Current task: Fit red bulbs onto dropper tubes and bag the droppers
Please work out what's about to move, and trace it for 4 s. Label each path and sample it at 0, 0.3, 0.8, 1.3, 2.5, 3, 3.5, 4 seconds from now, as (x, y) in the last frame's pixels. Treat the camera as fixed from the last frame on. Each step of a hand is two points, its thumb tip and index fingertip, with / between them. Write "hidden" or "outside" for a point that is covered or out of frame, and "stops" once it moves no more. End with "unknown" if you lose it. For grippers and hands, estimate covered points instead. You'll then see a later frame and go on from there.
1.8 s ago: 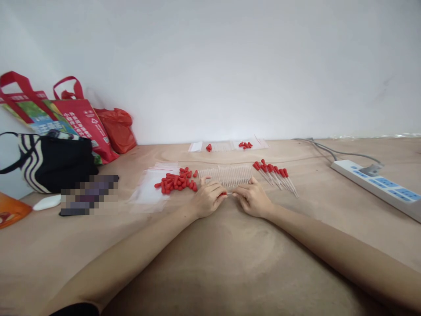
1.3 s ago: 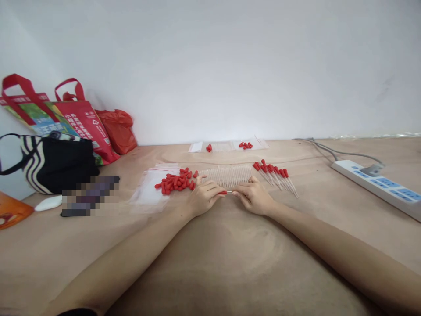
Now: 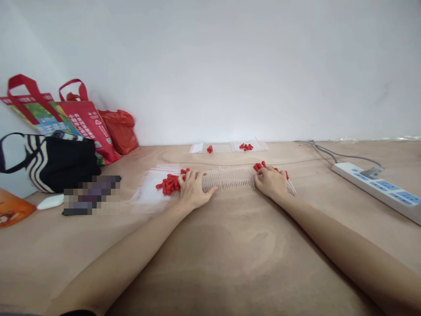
red rubber bulb: hidden hidden hidden (219, 185) (222, 192) (222, 190) (269, 162) hidden
clear dropper tube: hidden hidden hidden (232, 184) (231, 193) (230, 190) (274, 172) hidden
left hand: (214, 187)/(207, 176) (203, 189)/(196, 183) (199, 188)/(193, 188) (219, 188)/(223, 183) (224, 193)/(225, 196) (224, 191)/(224, 193) (198, 185)/(194, 183) (196, 185)/(192, 183)
right hand: (257, 176)/(259, 176) (254, 177)/(257, 182) (255, 174)/(256, 180) (241, 188)/(233, 184) (237, 193)/(233, 195) (232, 194)/(230, 196) (270, 169)/(272, 167) (253, 176)/(257, 176)

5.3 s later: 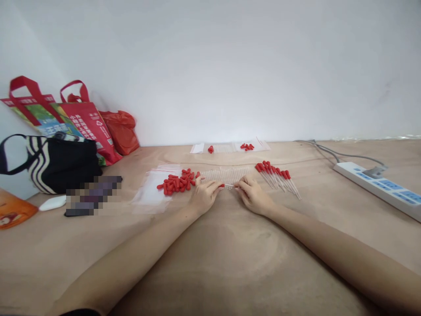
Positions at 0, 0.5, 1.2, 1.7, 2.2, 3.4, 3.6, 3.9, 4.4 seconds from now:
red rubber bulb: (221, 185) (223, 191) (227, 196) (243, 166) (251, 169) stops
clear dropper tube: (232, 186) (232, 190) (234, 196) (252, 173) (255, 176) (261, 179) stops
clear dropper tube: hidden hidden hidden hidden hidden (241, 188) (235, 192) (233, 194) (234, 199)
left hand: (222, 187)/(224, 186) (225, 191)/(226, 194) (228, 197)/(228, 200) (210, 181)/(209, 174) (200, 176)/(195, 178) (224, 201)/(224, 198) (224, 195)/(225, 196) (225, 196)/(226, 196) (227, 200)/(227, 203)
right hand: (238, 190)/(233, 189) (243, 192)/(234, 192) (236, 197)/(232, 199) (253, 178)/(250, 174) (253, 173)/(256, 176) (249, 193)/(239, 189) (245, 193)/(239, 193) (242, 196)/(236, 194) (241, 200)/(236, 201)

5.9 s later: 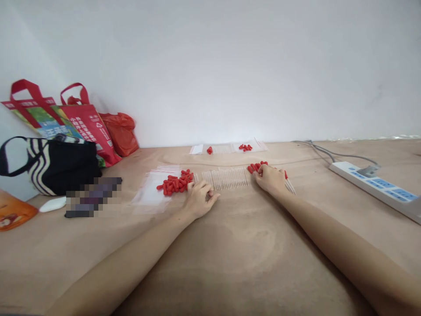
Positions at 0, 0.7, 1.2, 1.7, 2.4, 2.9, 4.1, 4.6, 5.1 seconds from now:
red rubber bulb: hidden hidden (201, 180) (221, 191) (222, 193) (224, 198) (223, 196) (262, 164) hidden
clear dropper tube: hidden hidden (250, 181) (234, 189) (233, 193) (234, 198) (232, 199) (267, 173) hidden
left hand: (218, 195)/(211, 197) (195, 184)/(192, 183) (203, 183)/(205, 181) (223, 195)/(223, 187) (224, 195)/(228, 194) (225, 198)/(229, 202) (225, 198)/(226, 194) (222, 198)/(222, 198) (222, 197)/(221, 197)
right hand: (256, 172)/(259, 175) (245, 172)/(249, 176) (253, 184)/(250, 185) (242, 194)/(239, 194) (241, 196)/(236, 195) (241, 198)/(237, 200) (236, 199)/(235, 200) (258, 172)/(260, 174) (254, 171)/(258, 171)

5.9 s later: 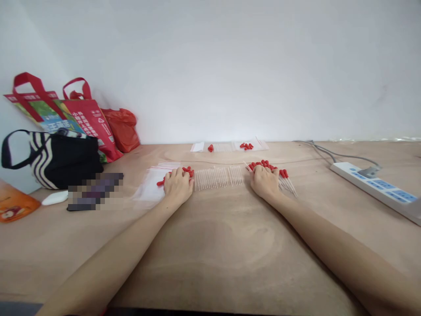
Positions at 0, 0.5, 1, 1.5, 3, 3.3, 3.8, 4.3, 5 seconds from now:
red rubber bulb: hidden (202, 177) (223, 187) (225, 194) (227, 198) (223, 191) (265, 163) hidden hidden
clear dropper tube: (249, 169) (243, 178) (235, 187) (234, 193) (235, 197) (232, 195) (270, 172) hidden hidden
left hand: (193, 180)/(189, 179) (204, 179)/(204, 178) (223, 189)/(228, 188) (226, 194)/(228, 195) (230, 199)/(230, 201) (226, 192)/(228, 189) (225, 195)/(222, 198) (224, 196)/(223, 199) (204, 182)/(200, 181)
right hand: (254, 173)/(256, 175) (251, 185)/(243, 181) (242, 191)/(237, 191) (240, 195)/(238, 197) (236, 196)/(239, 205) (236, 197)/(236, 199) (263, 171)/(263, 170) (242, 172)/(246, 176) (242, 171)/(244, 176)

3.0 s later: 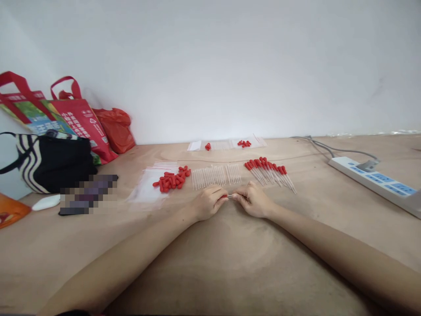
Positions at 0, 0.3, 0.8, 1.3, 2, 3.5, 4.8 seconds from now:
red rubber bulb: (224, 197) (221, 190) (263, 160) hidden hidden hidden hidden
clear dropper tube: (232, 196) (229, 194) (267, 169) hidden hidden hidden hidden
left hand: (227, 198)/(228, 200) (223, 191)/(226, 188) (222, 194)/(220, 197) (222, 195)/(221, 198) (200, 182)/(197, 180) (221, 190)/(221, 184) (225, 195)/(226, 196)
right hand: (233, 194)/(237, 204) (234, 195)/(233, 198) (261, 168)/(261, 167) (240, 170)/(244, 174) (239, 169)/(241, 174) (241, 189)/(236, 189) (238, 194)/(234, 197)

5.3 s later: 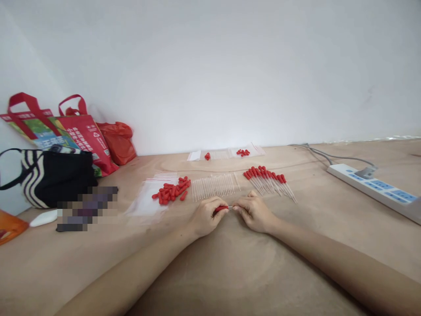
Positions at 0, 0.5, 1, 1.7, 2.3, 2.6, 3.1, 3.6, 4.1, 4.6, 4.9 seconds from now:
red rubber bulb: (222, 208) (236, 179) (252, 172) hidden hidden hidden hidden hidden hidden hidden hidden
clear dropper tube: (233, 208) (245, 185) hidden hidden hidden hidden hidden hidden hidden hidden hidden
red rubber bulb: hidden hidden hidden hidden hidden hidden (213, 194) (223, 200) (222, 202) (225, 207) (225, 210)
clear dropper tube: hidden hidden hidden hidden (243, 185) (242, 185) (238, 191) (234, 199) (231, 202) (233, 206) (233, 208)
left hand: (227, 209)/(230, 211) (222, 209)/(223, 192) (223, 212)/(225, 209) (185, 190)/(181, 188) (183, 188)/(180, 188) (184, 189)/(181, 190) (209, 195)/(209, 198) (222, 201)/(227, 202) (224, 202)/(227, 204) (227, 208)/(229, 211) (229, 210)/(229, 213)
right hand: (235, 206)/(232, 212) (247, 187)/(244, 186) (253, 179)/(251, 179) (238, 181)/(238, 178) (249, 191)/(244, 187) (249, 193)/(245, 190) (244, 195)/(238, 194) (240, 202)/(235, 201) (238, 206)/(230, 203) (243, 204)/(235, 206) (239, 209)/(235, 213)

